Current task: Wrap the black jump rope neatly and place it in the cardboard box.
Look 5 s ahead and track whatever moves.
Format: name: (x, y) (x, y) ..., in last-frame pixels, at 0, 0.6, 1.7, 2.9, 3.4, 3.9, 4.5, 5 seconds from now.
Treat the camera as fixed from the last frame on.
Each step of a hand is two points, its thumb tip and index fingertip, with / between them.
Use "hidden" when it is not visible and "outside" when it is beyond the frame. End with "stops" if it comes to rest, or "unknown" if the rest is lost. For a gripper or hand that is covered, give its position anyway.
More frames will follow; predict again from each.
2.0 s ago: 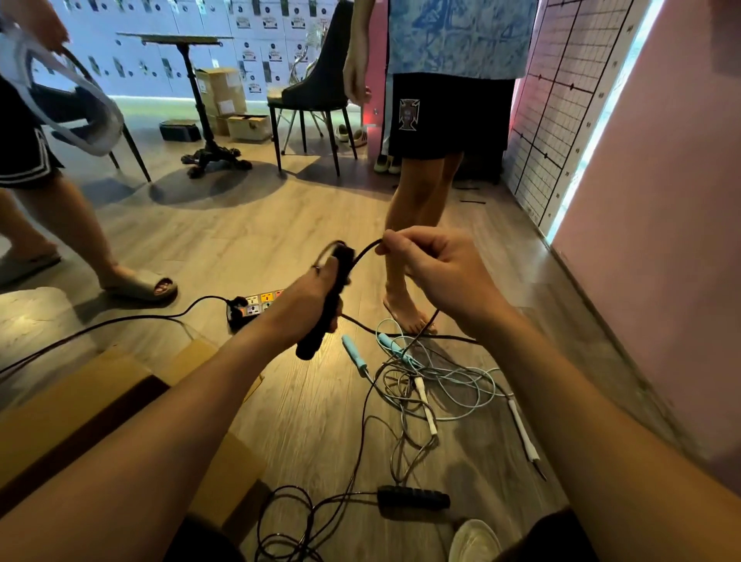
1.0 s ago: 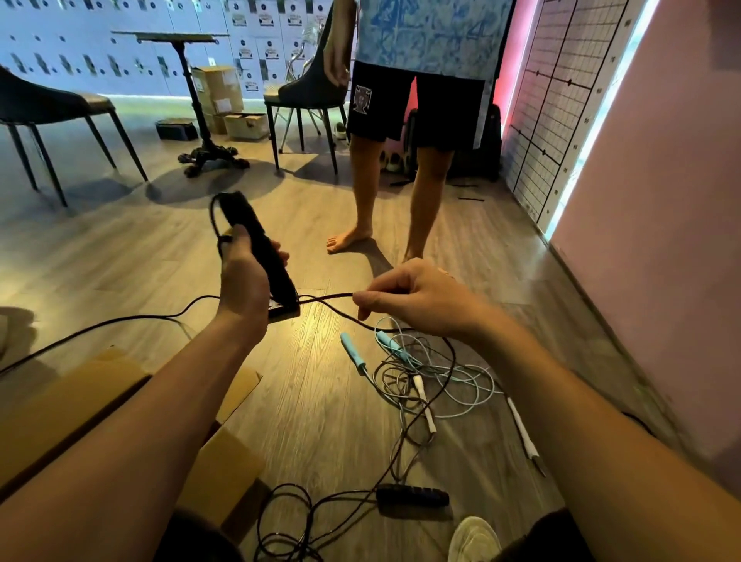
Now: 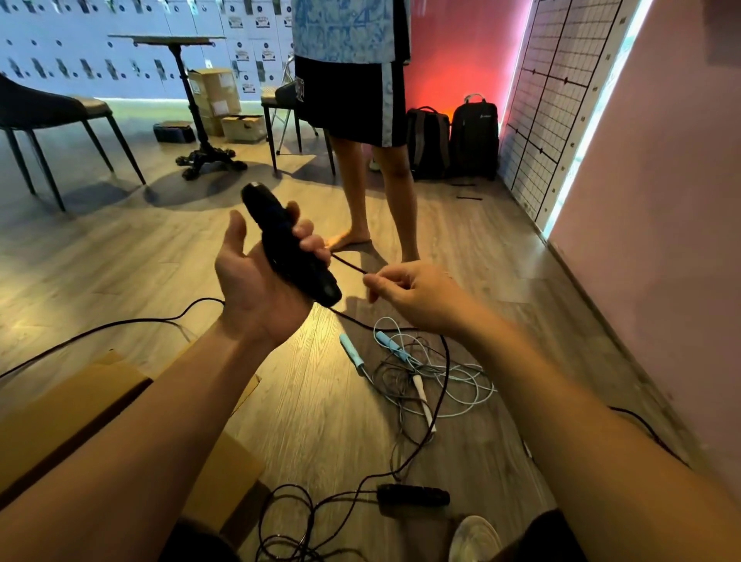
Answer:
black jump rope: (292, 249) (277, 278) (243, 267) (260, 258) (343, 328) (314, 265) (257, 270) (334, 346)
left hand: (250, 213)/(300, 213) (264, 233)/(302, 264) (180, 237)/(242, 249) (208, 219)/(263, 232) (358, 267)/(373, 328) (232, 204)/(331, 232) (193, 230)/(250, 239) (356, 273)/(365, 346)
right hand: (367, 279)/(369, 304) (348, 279)/(347, 299) (357, 293)/(367, 321) (342, 307)/(342, 331) (384, 245)/(380, 264) (363, 274)/(371, 309) (343, 324)/(373, 351) (362, 281)/(396, 288)

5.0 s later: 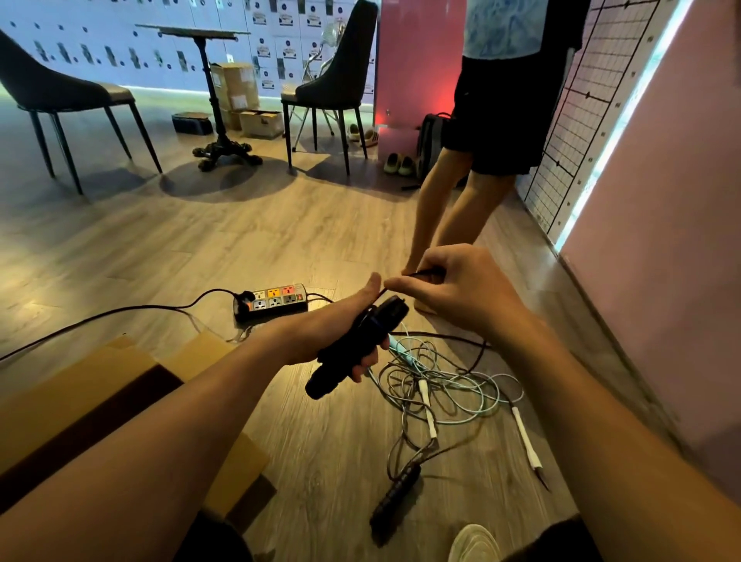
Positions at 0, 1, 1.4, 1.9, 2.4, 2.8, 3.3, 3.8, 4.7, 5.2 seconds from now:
black jump rope: (357, 344) (281, 262) (361, 322) (356, 293) (298, 250) (306, 262) (370, 307) (336, 258) (327, 260) (345, 306)
left hand: (382, 274)/(386, 347) (247, 229)/(286, 241) (372, 269)/(388, 317) (346, 216)/(388, 279) (230, 218)/(291, 217) (321, 238)/(334, 267) (382, 244)/(401, 310) (320, 205)/(360, 228) (354, 227)/(354, 260) (367, 267)/(360, 312)
right hand: (389, 282)/(420, 291) (388, 295)/(403, 330) (400, 255)/(403, 290) (406, 250)/(411, 290) (369, 320)/(400, 350) (367, 291)/(399, 328) (401, 250)/(420, 298) (397, 259)/(412, 300) (367, 348)/(377, 336) (399, 348)/(398, 332)

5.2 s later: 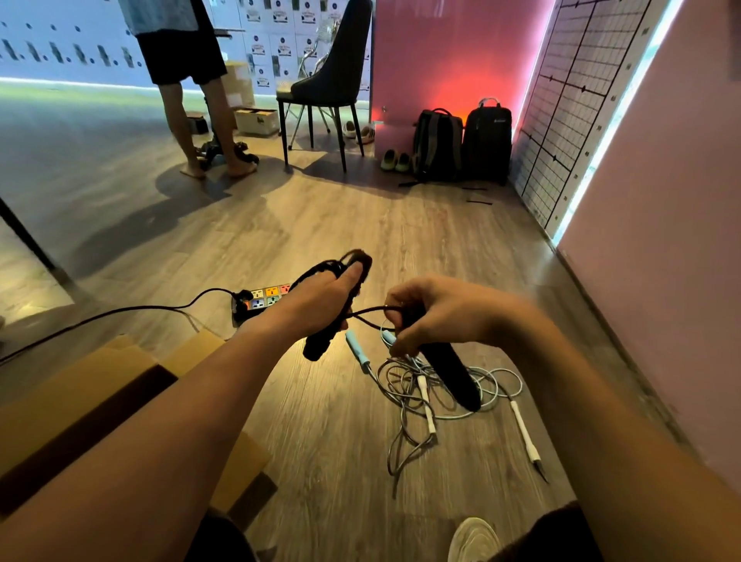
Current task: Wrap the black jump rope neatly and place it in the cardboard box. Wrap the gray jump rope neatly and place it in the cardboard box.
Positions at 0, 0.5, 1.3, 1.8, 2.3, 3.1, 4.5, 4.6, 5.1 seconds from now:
black jump rope: (342, 301) (400, 304) (350, 293) (340, 288) (190, 301) (107, 408) (99, 502) (97, 504) (126, 475)
left hand: (363, 263)/(357, 308) (406, 253)/(415, 293) (371, 258)/(358, 275) (358, 258)/(349, 275) (242, 313)/(226, 234) (139, 435)/(117, 392) (124, 531)/(89, 520) (107, 529)/(77, 519) (281, 380)/(266, 377)
right hand: (395, 342)/(395, 327) (389, 254)/(396, 228) (357, 221)/(353, 265) (358, 211)/(356, 245) (243, 260)/(233, 251) (138, 401)/(136, 374) (120, 484)/(109, 477) (138, 460)/(124, 459) (304, 366)/(299, 369)

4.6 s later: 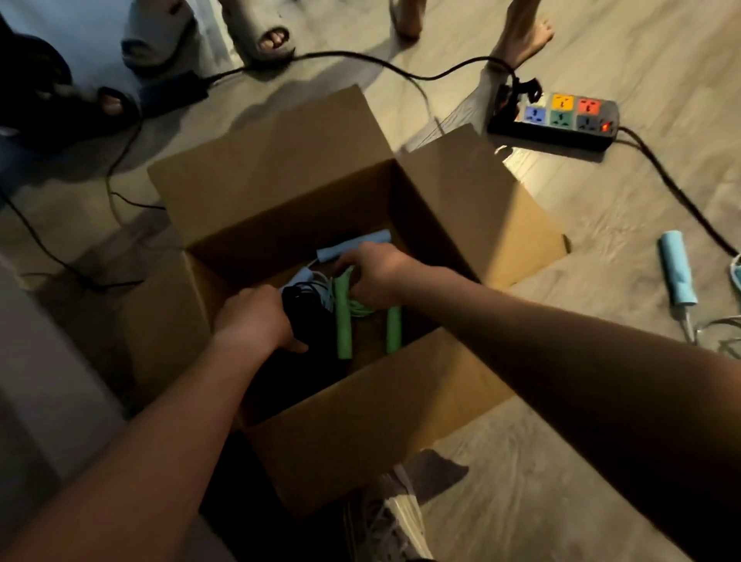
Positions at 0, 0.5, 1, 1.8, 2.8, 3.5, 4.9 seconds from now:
black jump rope: (306, 319) (360, 327) hidden hidden hidden hidden hidden
gray jump rope with white handles: (724, 336) (724, 336) (724, 336) outside outside outside outside
light blue jump rope: (685, 278) (685, 278) (685, 278) outside outside outside hidden
left hand: (308, 345)/(280, 309) (624, 292)/(589, 267) outside/(712, 438) unknown
right hand: (357, 286)/(338, 271) (703, 295)/(674, 291) outside unknown

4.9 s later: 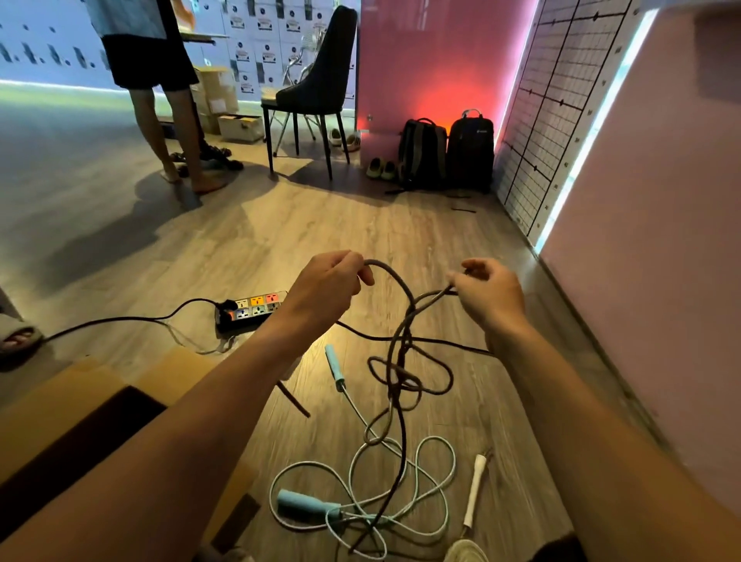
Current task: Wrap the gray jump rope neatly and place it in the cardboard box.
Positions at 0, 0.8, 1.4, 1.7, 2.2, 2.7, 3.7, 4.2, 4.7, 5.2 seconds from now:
gray jump rope with white handles: (402, 348) (393, 308) (344, 358) (396, 321) (368, 257) (400, 256) (348, 237) (381, 205) (431, 256) (417, 247)
left hand: (358, 257)/(373, 284) (291, 213)/(315, 238) (315, 226)/(335, 244) (364, 291)/(359, 322) (395, 278)/(404, 273) (373, 260)/(387, 261) (354, 232)/(368, 235) (368, 237)/(366, 255) (388, 254)/(391, 264) (382, 275)/(387, 272)
right hand: (449, 269)/(456, 260) (479, 308)/(484, 304) (372, 325)/(356, 325) (404, 289)/(401, 304) (394, 256)/(377, 273) (427, 248)/(417, 250) (408, 264)/(402, 274) (428, 242)/(421, 251) (533, 256)/(513, 267) (429, 254)/(413, 252)

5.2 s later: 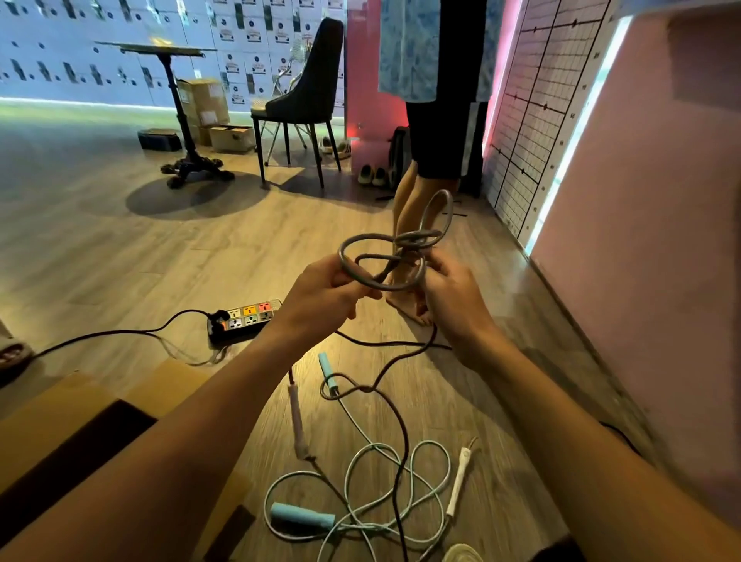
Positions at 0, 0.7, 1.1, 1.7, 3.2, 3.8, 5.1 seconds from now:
gray jump rope with white handles: (399, 253) (431, 270) (359, 362) (355, 361) (392, 225) (386, 265) (415, 263)
left hand: (364, 281)/(369, 279) (290, 234)/(303, 244) (334, 244)/(345, 255) (368, 265)/(371, 274) (295, 253)/(311, 253) (383, 262)/(394, 295) (336, 249)/(342, 254)
right hand: (410, 260)/(394, 258) (548, 257)/(532, 282) (420, 272)/(401, 270) (382, 263)/(361, 284) (523, 242)/(515, 253) (377, 294)/(369, 283) (503, 265)/(490, 267)

